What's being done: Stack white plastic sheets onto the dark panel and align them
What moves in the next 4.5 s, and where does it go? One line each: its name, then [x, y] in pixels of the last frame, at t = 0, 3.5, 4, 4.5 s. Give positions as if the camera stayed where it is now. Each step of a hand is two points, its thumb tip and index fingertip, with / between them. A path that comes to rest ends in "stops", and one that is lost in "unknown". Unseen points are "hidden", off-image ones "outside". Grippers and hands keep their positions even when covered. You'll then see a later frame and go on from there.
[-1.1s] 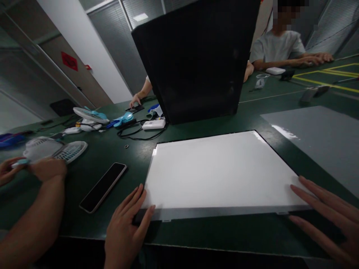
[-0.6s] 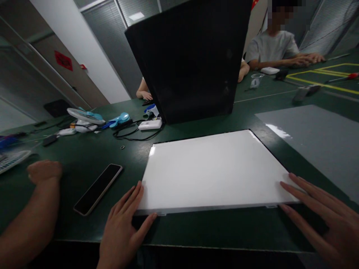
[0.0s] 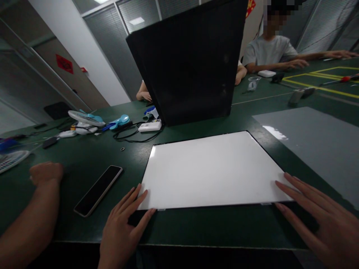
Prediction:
translucent frosted plastic sheet: [319, 146] [240, 222] [234, 221] [227, 203]
left hand: [151, 210]/[146, 192] [142, 211]/[132, 187] [133, 217]/[133, 202] [133, 221]/[132, 195]

